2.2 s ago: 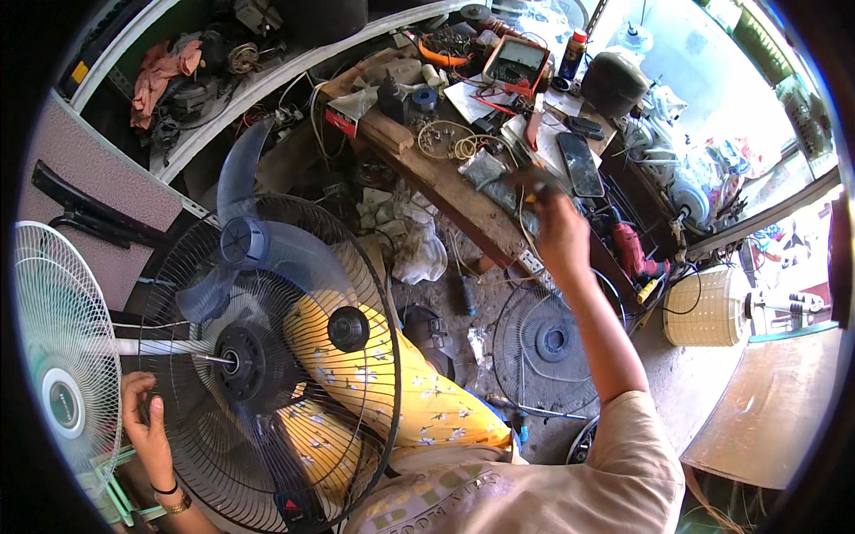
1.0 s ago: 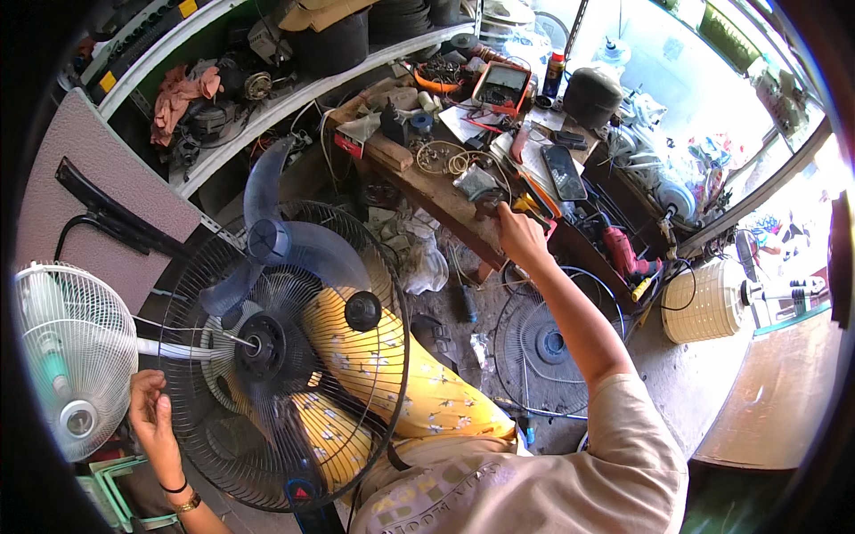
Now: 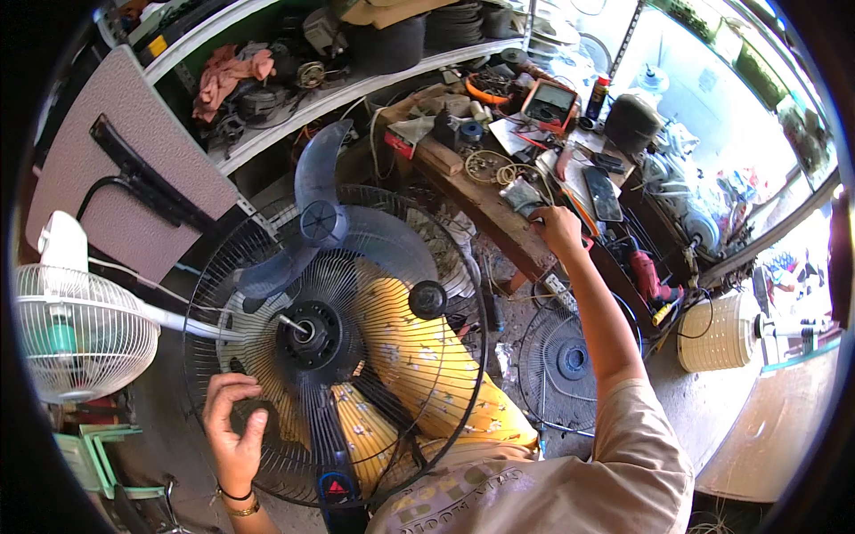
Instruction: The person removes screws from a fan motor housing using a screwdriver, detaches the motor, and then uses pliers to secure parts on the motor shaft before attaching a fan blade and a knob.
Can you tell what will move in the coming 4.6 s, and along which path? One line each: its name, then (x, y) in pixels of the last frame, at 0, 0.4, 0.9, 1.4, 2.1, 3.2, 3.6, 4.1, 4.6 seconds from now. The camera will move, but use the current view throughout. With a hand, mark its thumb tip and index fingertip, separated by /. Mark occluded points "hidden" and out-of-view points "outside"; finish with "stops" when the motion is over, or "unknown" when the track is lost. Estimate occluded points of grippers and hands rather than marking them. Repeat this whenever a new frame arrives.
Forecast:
black electric fan with wire rear guard: (310, 334) (310, 334) (310, 334) (319, 338) (319, 341) (320, 343) (327, 337) (324, 339) (324, 344)
orange and black combination pliers: (577, 207) (577, 207) (577, 207) (577, 207) (577, 207) (577, 207) (586, 197) (574, 157) (378, 300)
small dark rusty magnet: (537, 216) (534, 213) (367, 295) (362, 309) (367, 324) (451, 143) hidden hidden hidden
left hand: (269, 412)/(255, 395) (281, 421)/(270, 403) (268, 299)/(276, 295) (313, 311)/(318, 319) (312, 320)/(318, 326) (304, 330)/(306, 335) (312, 325)/(315, 329) (314, 325)/(317, 332) (314, 328)/(316, 336)
right hand: (535, 228)/(535, 219) (537, 228)/(539, 225) (333, 293)/(346, 294) (325, 319)/(343, 323) (325, 328)/(333, 335) (442, 167)/(442, 159) (568, 209)/(580, 202) (574, 193)/(570, 164) (425, 301)/(391, 290)

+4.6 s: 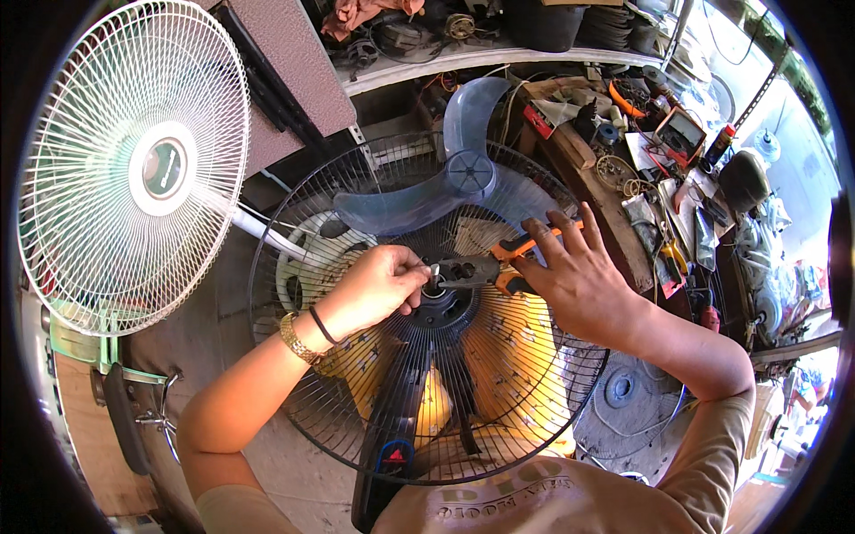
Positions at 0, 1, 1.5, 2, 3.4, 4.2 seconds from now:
orange and black combination pliers: (505, 266) (497, 272) (493, 271) (517, 266) (648, 235) (642, 237)
left hand: (428, 274)/(425, 283) (428, 276)/(426, 286) (427, 276)/(425, 285) (422, 279)/(423, 271) (413, 298)/(414, 290) (413, 260)/(412, 272)
right hand: (552, 282)/(522, 260) (531, 288)/(513, 267) (533, 285)/(507, 263) (567, 280)/(536, 260) (637, 255)/(653, 238) (636, 257)/(649, 239)

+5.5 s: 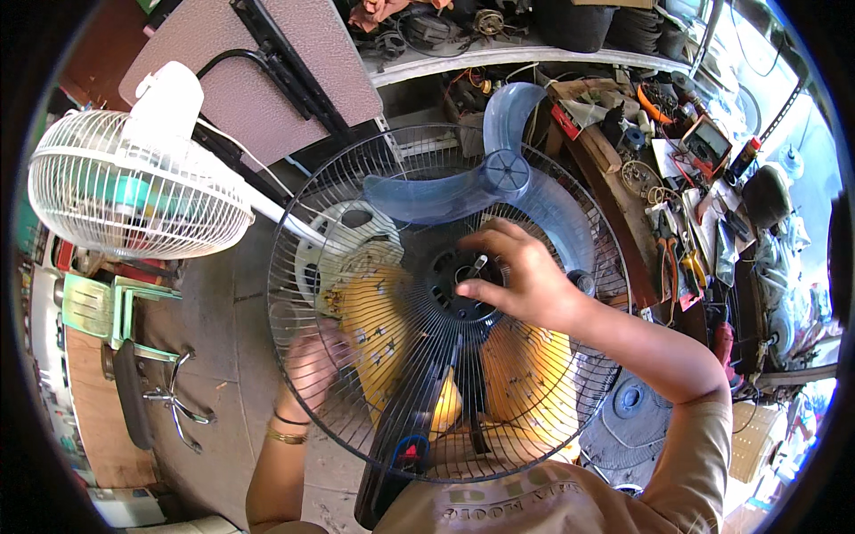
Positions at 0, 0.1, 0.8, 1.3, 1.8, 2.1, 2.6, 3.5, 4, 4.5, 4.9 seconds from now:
black electric fan with wire rear guard: (466, 283) (466, 281) (441, 278) (448, 278) (439, 284) (442, 280) (464, 272) (646, 261) (499, 248) (491, 301) (497, 328)
translucent blue three-wing fan blade: (505, 174) (505, 174) (523, 192) (676, 164) (669, 203) (675, 210) stops
round black blade knob: (580, 283) (580, 283) (580, 283) (580, 283) (580, 283) (557, 279) (686, 199) hidden hidden hidden hidden
small metal retaining clip: hidden hidden hidden hidden hidden hidden hidden hidden (610, 319) (592, 334) (591, 304)
left hand: (318, 337)/(326, 322) (352, 353)/(359, 332) (423, 364)/(429, 349) (424, 368)/(430, 347) (419, 373)/(426, 355) (424, 371)/(432, 355) (423, 352)/(440, 357) (586, 358)/(545, 301) (422, 338)/(420, 300) (380, 345)/(391, 333) (515, 309)/(516, 285)
right hand: (470, 287)/(474, 247) (461, 278)/(465, 266) (536, 245)/(545, 181) (671, 188)/(700, 159) (638, 217)/(653, 192) (547, 294)/(537, 275) (682, 192)/(684, 188) (675, 248)/(652, 213) (648, 305)/(618, 249) (650, 302)/(594, 264) (683, 284)/(624, 206)

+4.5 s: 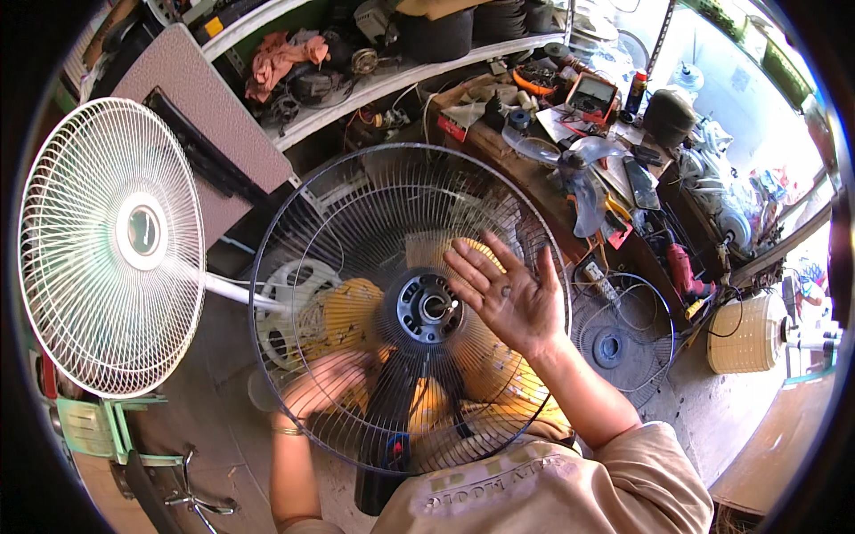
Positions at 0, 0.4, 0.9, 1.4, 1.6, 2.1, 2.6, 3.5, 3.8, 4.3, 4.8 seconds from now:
black electric fan with wire rear guard: (429, 307) (424, 319) (424, 319) (424, 319) (424, 319) (424, 319) (424, 319) (414, 312) stops
yellow-handled long-nose pliers: (615, 208) (615, 208) (615, 208) (615, 208) (615, 208) (615, 208) (615, 208) (615, 208) (609, 203) (613, 197) (640, 206)
small metal retaining clip: (506, 291) (476, 260) (452, 241) (444, 242) (443, 245) (425, 295) (425, 305) hidden hidden hidden hidden
left hand: (338, 374)/(344, 359) (405, 284)/(398, 264) (445, 252)/(441, 242) (442, 244)/(437, 236) (437, 255)/(431, 250) (419, 299)/(416, 304) (417, 306)/(415, 317) (414, 316)/(411, 327) stops
right hand: (548, 243)/(483, 232) (550, 208)/(475, 171) (510, 203)/(482, 145) (440, 208)/(423, 178) (438, 238)/(436, 232) (427, 294)/(432, 297) (423, 302)/(428, 306) (504, 267)/(500, 256) (620, 214)/(621, 201) (612, 215)/(612, 198) (652, 221)/(647, 202)

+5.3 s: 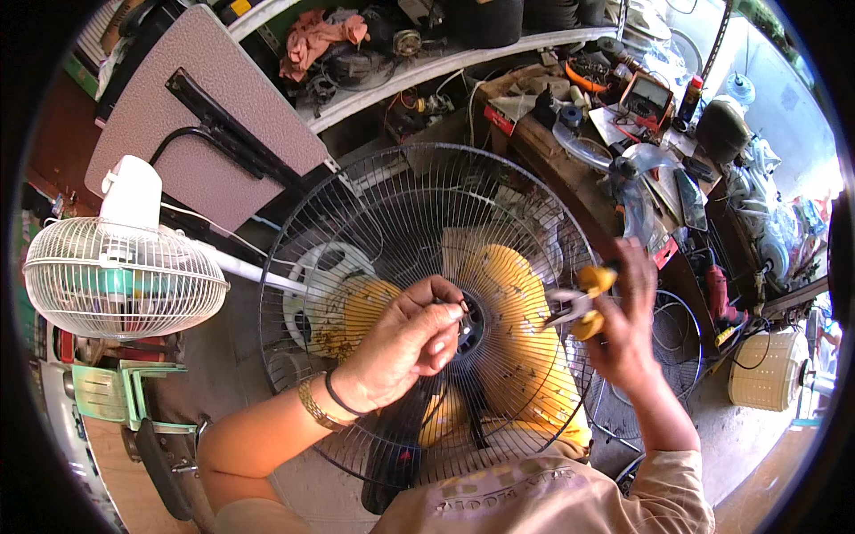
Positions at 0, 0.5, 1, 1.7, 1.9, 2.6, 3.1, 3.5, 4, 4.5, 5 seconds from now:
orange and black combination pliers: hidden hidden hidden hidden hidden hidden hidden hidden (651, 232) (651, 268) (620, 306)
yellow-handled long-nose pliers: (585, 303) (530, 312) (529, 314) (522, 317) (515, 310) (673, 219) (663, 220) (667, 220) (658, 226) stops
small metal retaining clip: (464, 307) (472, 323) (479, 325) (477, 332) (463, 317) hidden hidden hidden hidden hidden hidden
left hand: (452, 309)/(459, 306) (465, 319)/(471, 322) (470, 323)/(474, 328) (470, 329)/(471, 330) (457, 314)/(462, 312) (450, 321)/(445, 328) (454, 326)/(446, 337) stops
right hand: (597, 311)/(595, 283) (552, 324)/(539, 302) (546, 324)/(534, 303) (540, 324)/(530, 312) (537, 324)/(528, 307) (667, 236)/(682, 215) (659, 235)/(666, 214) (659, 233)/(664, 218) (626, 244)/(646, 221) (662, 296)/(659, 270) (642, 315)/(630, 292)

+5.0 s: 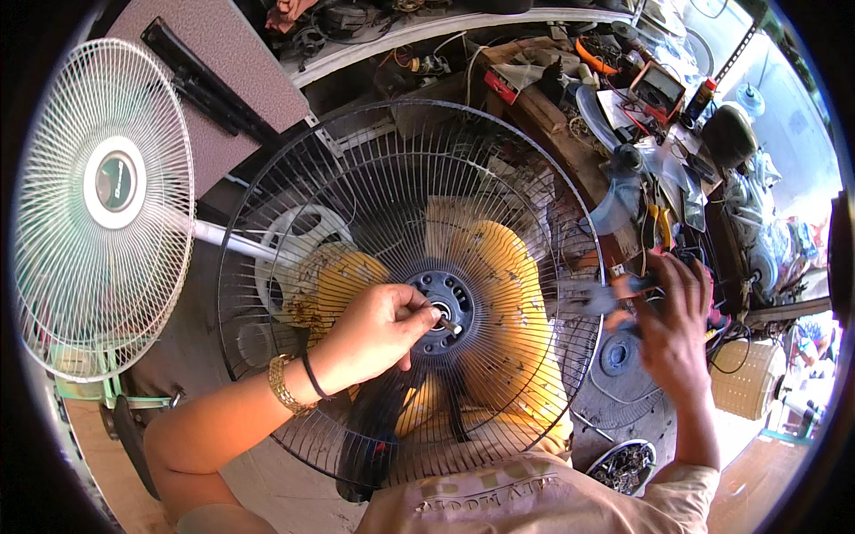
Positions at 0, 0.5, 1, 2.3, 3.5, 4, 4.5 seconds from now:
translucent blue three-wing fan blade: (627, 160) (627, 160) (627, 160) (627, 160) (633, 154) (677, 135) (445, 271)
orange and black combination pliers: (621, 302) (514, 303) (497, 302) (654, 236) stops
left hand: (436, 315)/(429, 326) (434, 316)/(429, 328) (437, 318)/(431, 330) (435, 332)/(451, 323) (450, 328)/(464, 315) (499, 373)/(460, 180) (384, 240)/(395, 199)
right hand: (646, 316)/(636, 291) (551, 326)/(542, 298) (549, 331)/(524, 308) (636, 267)/(651, 239) (624, 170)/(627, 138) (660, 161)/(669, 82) (507, 261)/(469, 177)

